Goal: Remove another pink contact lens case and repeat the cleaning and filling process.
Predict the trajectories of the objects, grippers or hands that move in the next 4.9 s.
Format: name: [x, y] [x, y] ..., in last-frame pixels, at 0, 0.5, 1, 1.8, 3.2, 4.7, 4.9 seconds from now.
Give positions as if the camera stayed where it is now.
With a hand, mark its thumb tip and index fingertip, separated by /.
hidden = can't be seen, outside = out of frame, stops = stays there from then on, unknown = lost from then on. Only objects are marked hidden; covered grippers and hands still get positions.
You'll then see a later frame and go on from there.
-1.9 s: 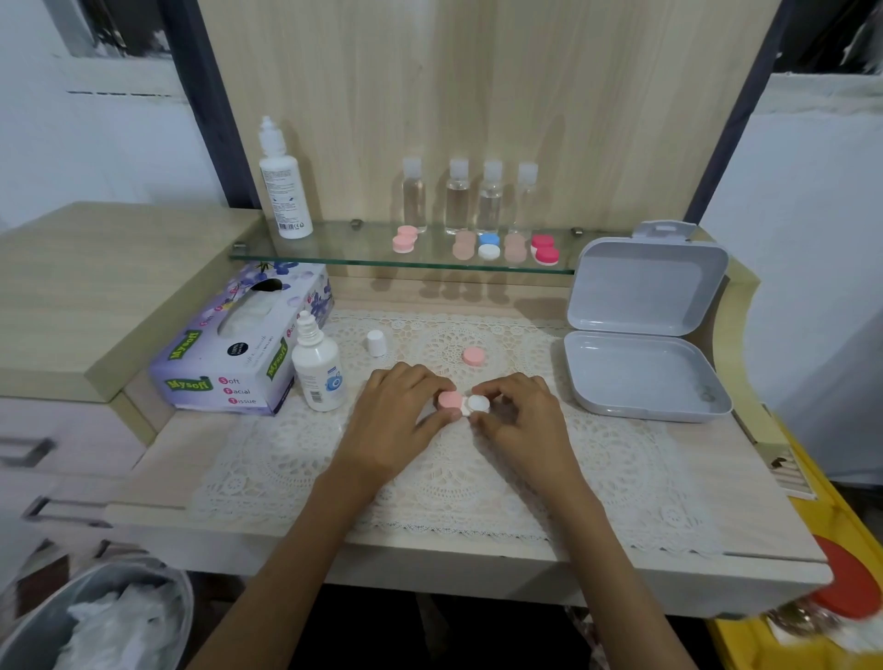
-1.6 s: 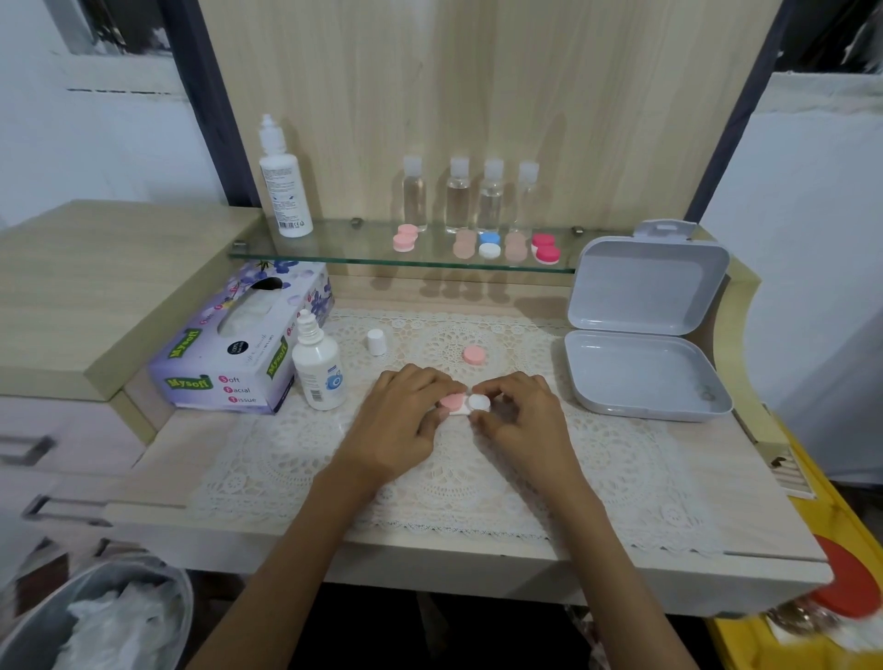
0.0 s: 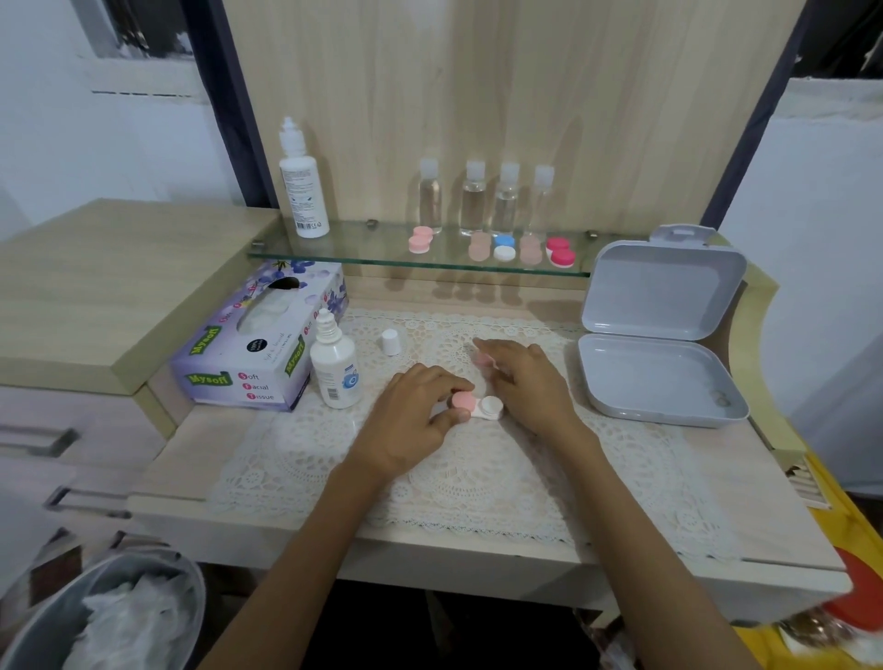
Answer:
pink lens case cap: [484, 359] [499, 397] [491, 401] stops
right hand: [491, 368]/[473, 343] [491, 395]/[487, 384] [488, 407]/[479, 387] [494, 413]/[483, 390] [471, 415]/[488, 393] [475, 410]/[492, 398] [475, 408]/[496, 396]

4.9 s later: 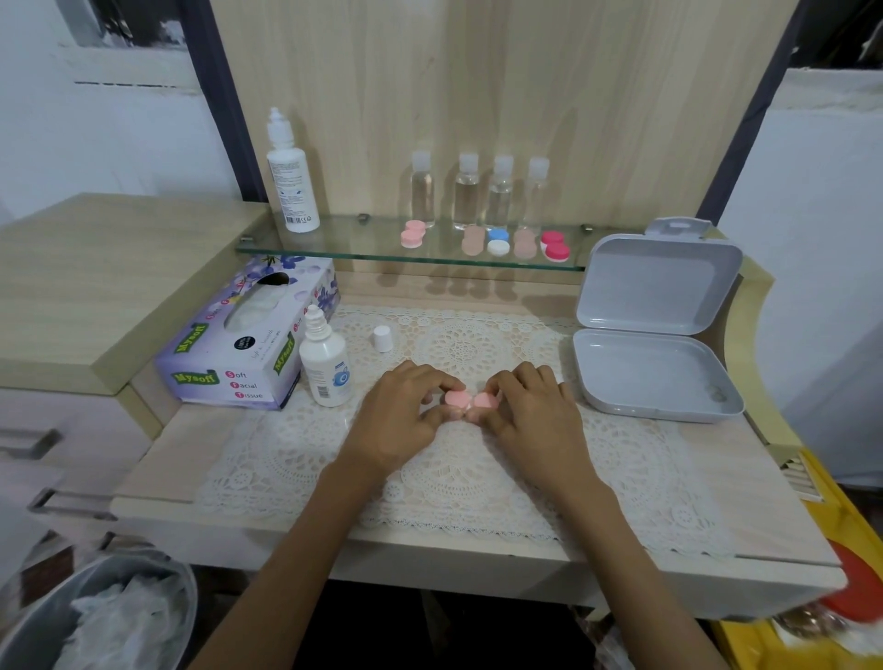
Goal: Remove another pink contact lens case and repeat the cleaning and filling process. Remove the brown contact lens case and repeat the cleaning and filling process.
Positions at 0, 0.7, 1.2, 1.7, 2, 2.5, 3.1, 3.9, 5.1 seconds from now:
pink and white contact lens case: [470, 403] [471, 403] [470, 403] [478, 392] [479, 390] [479, 388] [448, 239] stops
pink lens case cap: [484, 401] [485, 401] [484, 403] [487, 398] [487, 397] [486, 395] [451, 247] [445, 238] [447, 240]
left hand: [460, 410]/[464, 385] [460, 410]/[462, 384] [461, 404]/[463, 381] [449, 386]/[438, 348] [445, 387]/[437, 348] [443, 387]/[431, 347] stops
right hand: [468, 405]/[489, 393] [476, 406]/[482, 398] [480, 410]/[475, 393] [481, 405]/[484, 382] [480, 401]/[481, 392] [479, 397]/[484, 390] [448, 249]/[458, 247] [441, 241]/[460, 231] [479, 262]/[482, 244]

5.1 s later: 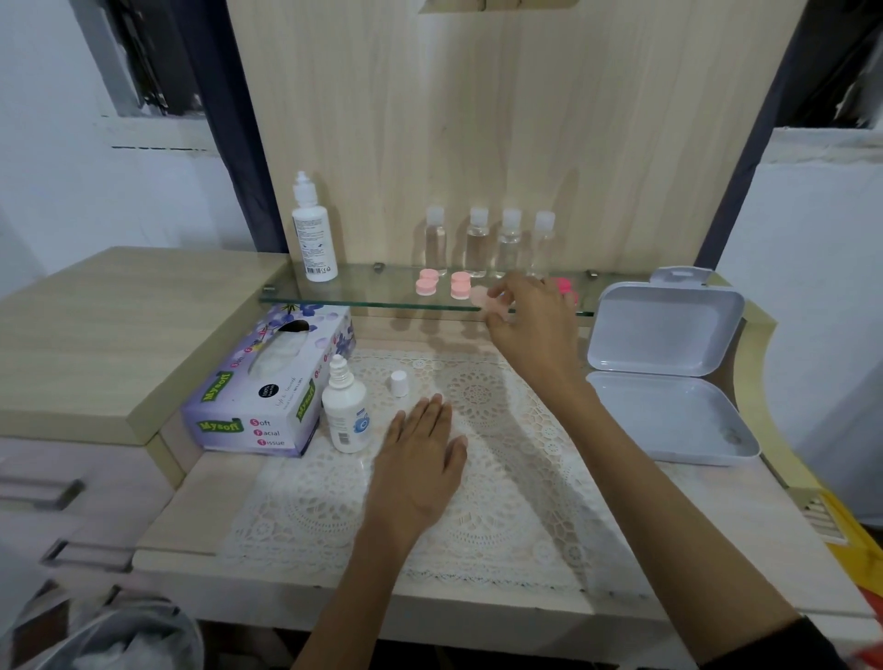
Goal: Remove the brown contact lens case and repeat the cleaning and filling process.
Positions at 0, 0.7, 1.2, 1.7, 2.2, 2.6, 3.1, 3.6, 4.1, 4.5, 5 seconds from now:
clear base of brown lens case: [488, 303] [479, 425] stops
brown lens case cap: [480, 296] [470, 422] [465, 427] [467, 425] [467, 426] [466, 425] [465, 426] [467, 425] [456, 409] [444, 418] hidden
brown lens case cap: [494, 307] [489, 425] stops
left hand: [459, 430]/[447, 390] [466, 435]/[464, 393] [471, 428]/[474, 402] [479, 426]/[467, 406] [469, 429]/[474, 405] [469, 433]/[473, 404] [464, 434]/[471, 408] [476, 429]/[463, 411] [461, 413]/[455, 398] [440, 423]/[435, 401] [473, 429]/[471, 411]
right hand: [493, 310]/[495, 293] [486, 432]/[479, 412] [500, 432]/[479, 416] [493, 431]/[479, 415] [497, 433]/[477, 418] [496, 433]/[477, 417] [494, 433]/[478, 417] stops

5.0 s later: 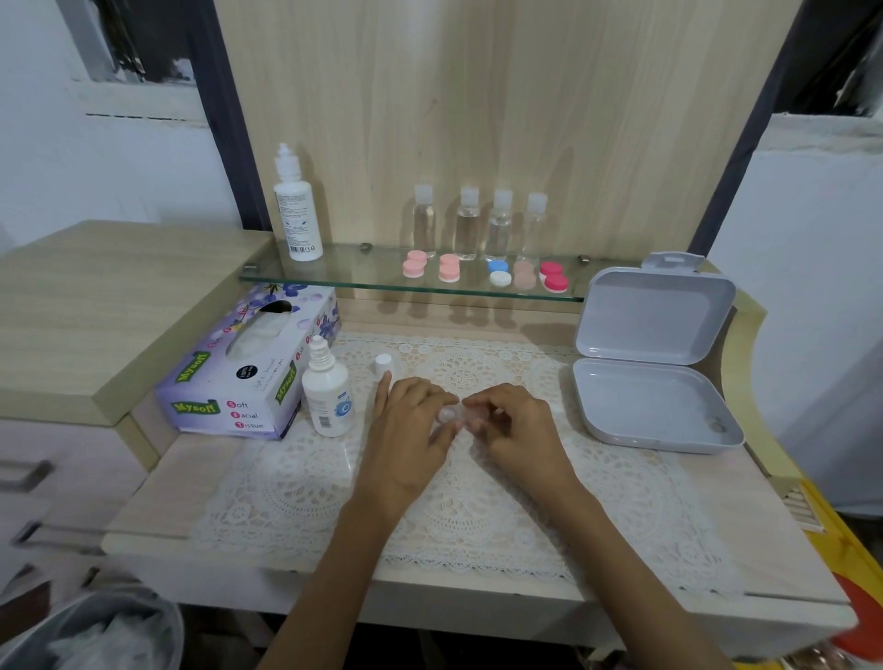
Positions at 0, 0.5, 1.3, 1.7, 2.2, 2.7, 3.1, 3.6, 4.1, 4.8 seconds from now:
right hand: [473, 420]/[461, 404] [461, 422]/[469, 408] [487, 438]/[469, 397] [453, 422]/[472, 384] [456, 419]/[470, 380] [455, 422]/[467, 385] [478, 429]/[461, 390] [470, 424]/[467, 393] [468, 427]/[458, 396] [499, 432]/[465, 392]

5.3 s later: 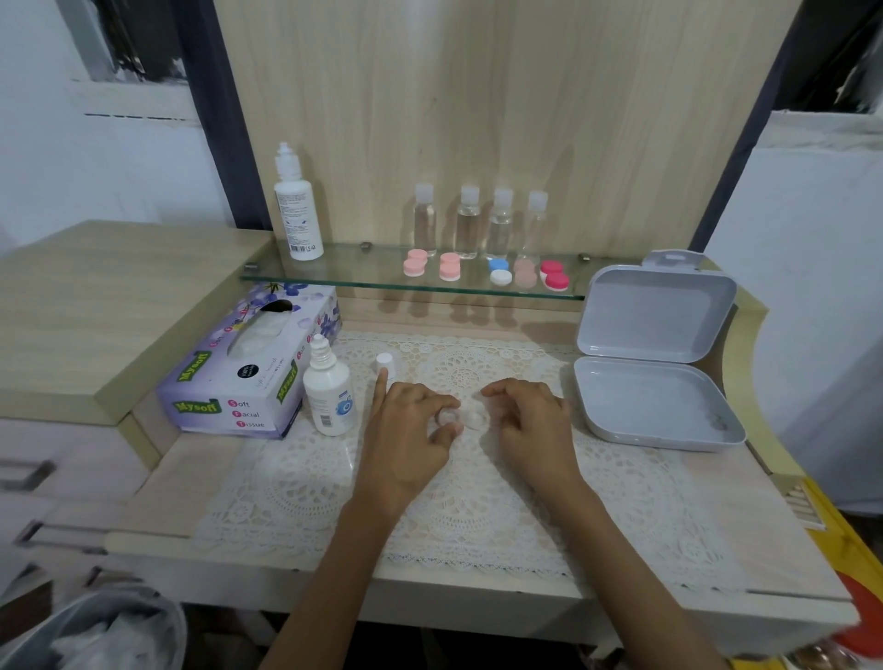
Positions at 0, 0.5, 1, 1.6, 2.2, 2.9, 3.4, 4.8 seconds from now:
clear base of brown lens case: [461, 416] [464, 412] [474, 409] [541, 390] [631, 392] [638, 402] [645, 395] [484, 427]
left hand: [459, 418]/[457, 399] [457, 413]/[455, 377] [456, 407]/[442, 368] [454, 406]/[440, 367] [457, 407]/[441, 368] [459, 412]/[441, 368] [457, 405]/[441, 368] [459, 367]/[478, 358]
right hand: [503, 409]/[479, 390] [470, 414]/[475, 399] [479, 406]/[484, 393] [545, 385]/[554, 376] [624, 393]/[630, 381] [631, 410]/[627, 388] [625, 393]/[635, 372] [486, 432]/[483, 413]

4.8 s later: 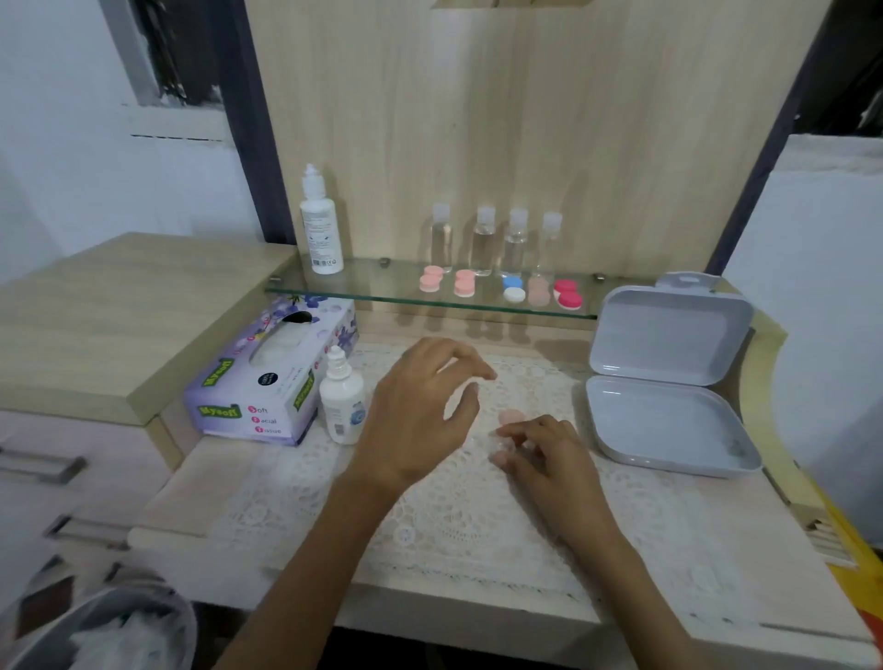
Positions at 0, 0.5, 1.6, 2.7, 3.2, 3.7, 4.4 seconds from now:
white tissue: hidden hidden hidden [281, 339] [275, 278] [466, 388] [470, 450]
left hand: [468, 381]/[487, 373] [291, 328]/[299, 326] [284, 339]/[294, 333] [260, 303]/[276, 296] [235, 260]/[250, 263] [438, 356]/[461, 354] [479, 452]/[477, 442]

